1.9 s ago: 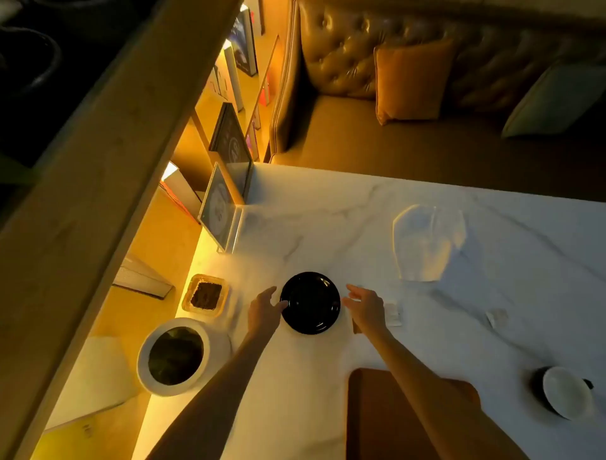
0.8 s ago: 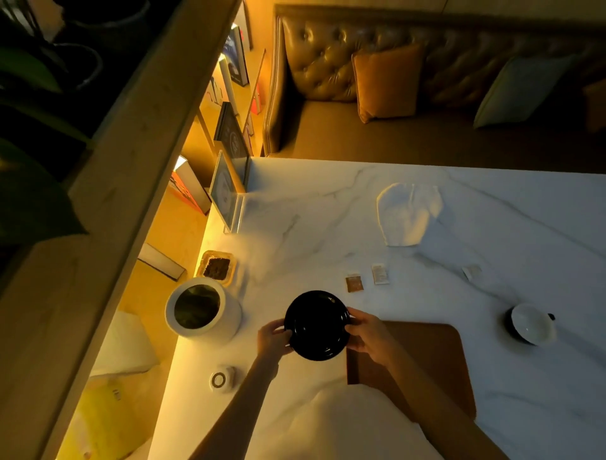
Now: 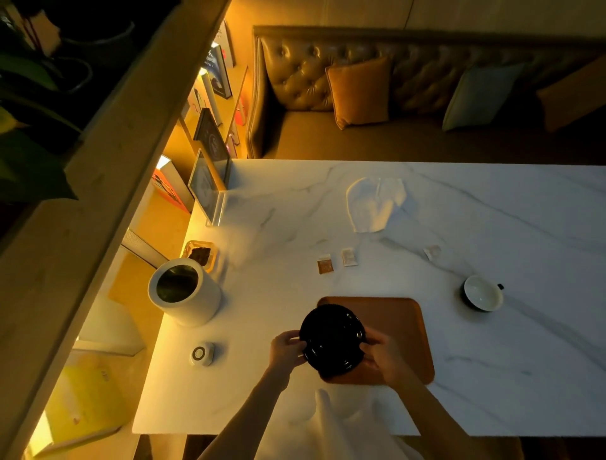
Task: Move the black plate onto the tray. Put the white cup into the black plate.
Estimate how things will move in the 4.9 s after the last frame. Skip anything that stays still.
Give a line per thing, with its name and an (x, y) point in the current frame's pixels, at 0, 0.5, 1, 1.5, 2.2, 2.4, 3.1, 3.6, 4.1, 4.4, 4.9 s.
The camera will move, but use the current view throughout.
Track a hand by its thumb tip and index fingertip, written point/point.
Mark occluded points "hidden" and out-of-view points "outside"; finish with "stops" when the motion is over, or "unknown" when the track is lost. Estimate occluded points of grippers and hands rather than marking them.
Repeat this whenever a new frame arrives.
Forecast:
black plate: (332, 340) (345, 344) (350, 337) stops
white cup with black outside: (482, 293) (482, 293) (482, 293) (482, 293) (482, 293) (482, 293) (482, 293) (482, 293) (482, 293) (482, 293) (445, 288)
left hand: (305, 345)/(303, 335) (329, 347)/(324, 342) (334, 342)/(324, 334) (329, 352)/(324, 340) (338, 358)/(338, 340) (335, 359)/(334, 339) (341, 358)/(322, 334) (368, 312)/(361, 310) (460, 289)/(450, 285) (472, 285)/(468, 278) (434, 279)/(428, 275)
right hand: (361, 349)/(359, 329) (374, 351)/(370, 332) (369, 341)/(371, 327) (375, 353)/(381, 330) (378, 364)/(380, 333) (376, 361)/(380, 333) (375, 356)/(381, 333) (440, 326)/(434, 330) (500, 315)/(503, 314) (495, 310)/(506, 308) (457, 300)/(457, 282)

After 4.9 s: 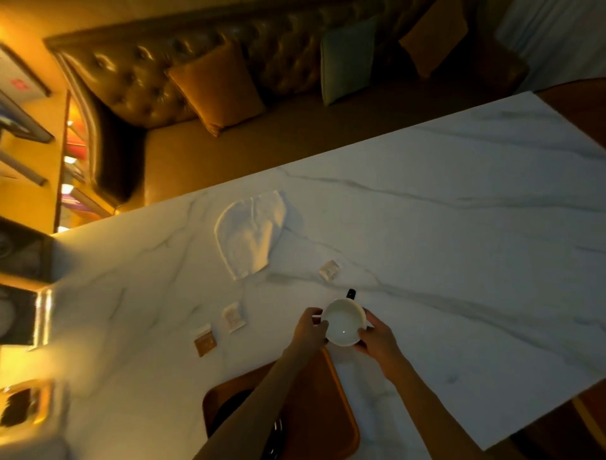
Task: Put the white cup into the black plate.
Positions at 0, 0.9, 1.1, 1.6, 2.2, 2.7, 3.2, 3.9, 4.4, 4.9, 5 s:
white cup with black outside: (344, 322) outside outside (242, 459) (247, 448) (246, 449) stops
left hand: (326, 321)/(322, 313) outside outside outside outside/(226, 454) stops
right hand: (359, 334)/(356, 309) outside/(261, 442) outside/(258, 442) outside/(261, 432) (267, 458)/(268, 430) (265, 459)/(265, 430) (264, 456)/(265, 428) stops

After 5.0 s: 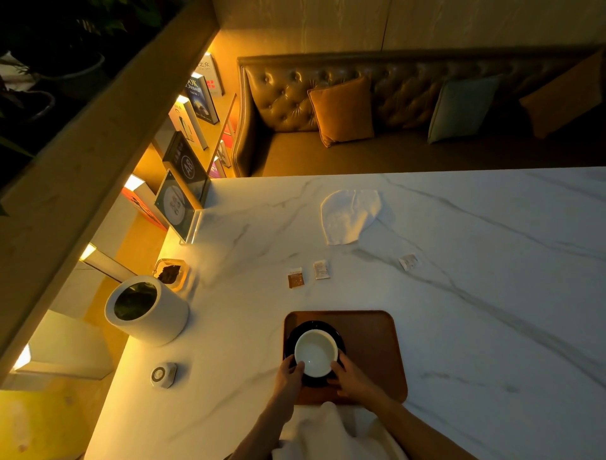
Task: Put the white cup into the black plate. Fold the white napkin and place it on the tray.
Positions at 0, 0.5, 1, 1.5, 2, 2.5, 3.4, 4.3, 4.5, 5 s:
white napkin: (349, 215) (349, 215) (349, 215) (349, 215) (348, 215) (326, 204) outside (346, 56) (359, 54) (347, 45)
left hand: (303, 362)/(296, 357) (303, 359)/(295, 356) (304, 267)/(301, 274) (329, 232)/(329, 229) (333, 240)/(332, 235) (336, 152)/(332, 153) outside outside outside outside
right hand: (329, 363)/(331, 347) (333, 358)/(335, 348) (370, 275)/(372, 278) (350, 232)/(350, 235) (346, 237)/(348, 238) (336, 152)/(333, 161) outside outside outside outside

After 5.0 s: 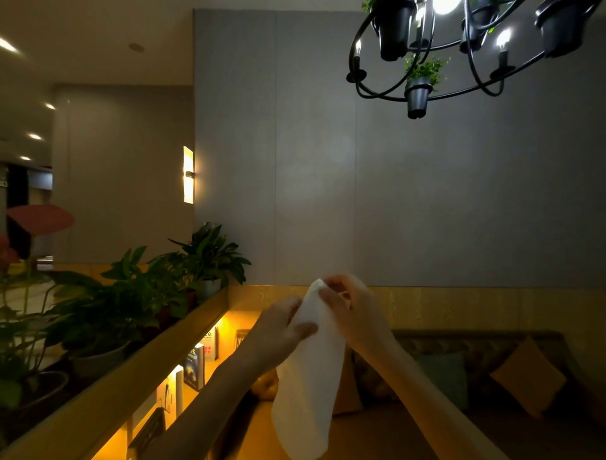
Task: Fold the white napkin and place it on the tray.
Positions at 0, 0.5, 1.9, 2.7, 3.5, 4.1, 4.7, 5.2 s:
white napkin: (311, 370) (317, 351) (307, 364) (324, 415) (318, 386) (312, 417) (312, 439) (304, 458)
left hand: (318, 316)/(317, 305) (302, 348)/(302, 327) (238, 332)/(240, 337) (291, 370)/(289, 375) (311, 373)/(318, 373) (292, 378)/(301, 373) (290, 402)/(287, 395) (280, 415)/(284, 411)
right hand: (321, 287)/(321, 280) (341, 273)/(339, 267) (365, 333)/(370, 325) (350, 367)/(355, 367) (324, 384)/(320, 379) (341, 378)/(339, 370) (336, 402)/(329, 414) (326, 432)/(325, 419)

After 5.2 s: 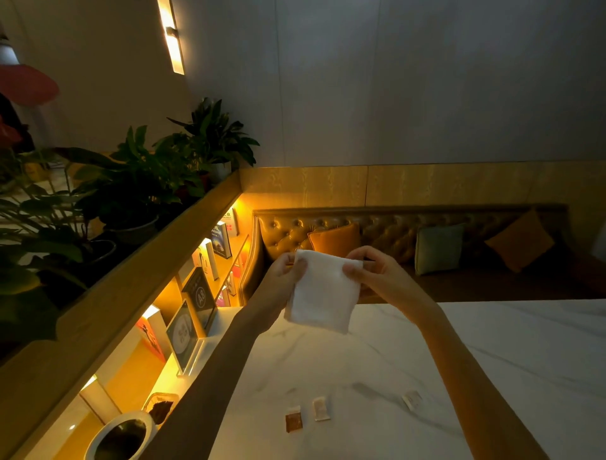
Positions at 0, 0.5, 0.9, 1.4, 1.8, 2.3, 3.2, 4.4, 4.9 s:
white napkin: (324, 290) (321, 293) (321, 291) (326, 303) (323, 310) (327, 310) (340, 317) (350, 357) (378, 443)
left hand: (305, 258)/(307, 256) (313, 268)/(314, 264) (300, 262)/(306, 264) (302, 275)/(307, 274) (299, 286)/(303, 285) (315, 300)/(305, 288) (304, 308)/(323, 303) (332, 342)/(337, 334) (362, 423)/(363, 424)
right hand: (345, 269)/(344, 261) (342, 300)/(336, 280) (353, 272)/(353, 265) (345, 290)/(335, 294) (339, 308)/(334, 298) (348, 309)/(342, 299) (369, 307)/(360, 302) (368, 348)/(365, 338) (398, 425)/(392, 428)

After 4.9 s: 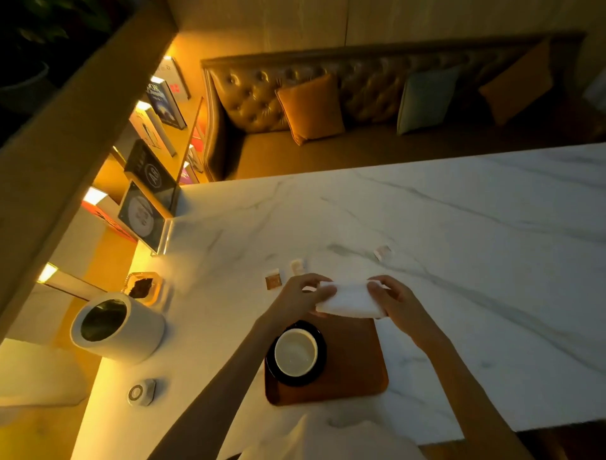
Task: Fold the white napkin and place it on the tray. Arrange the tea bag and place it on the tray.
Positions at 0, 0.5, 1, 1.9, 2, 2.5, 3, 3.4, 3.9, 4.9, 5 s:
white napkin: (350, 299) (375, 371) (374, 371) (363, 373) (363, 373) (354, 373) stops
left hand: (335, 286)/(336, 285) (338, 350)/(342, 349) (379, 378)/(377, 359) (341, 367)/(345, 350) (338, 372)/(342, 353) (333, 342)/(336, 336) (257, 274)/(260, 276) (263, 275)/(262, 273) (268, 274)/(274, 280) (267, 269)/(275, 272) (273, 266)/(286, 269)
right hand: (370, 282)/(364, 286) (390, 346)/(380, 347) (380, 351)/(373, 347) (377, 356)/(375, 353) (376, 358)/(372, 355) (377, 338)/(378, 328) (307, 268)/(309, 271) (277, 271)/(281, 275) (274, 281)/(276, 281) (284, 260)/(290, 266) (287, 261)/(290, 266)

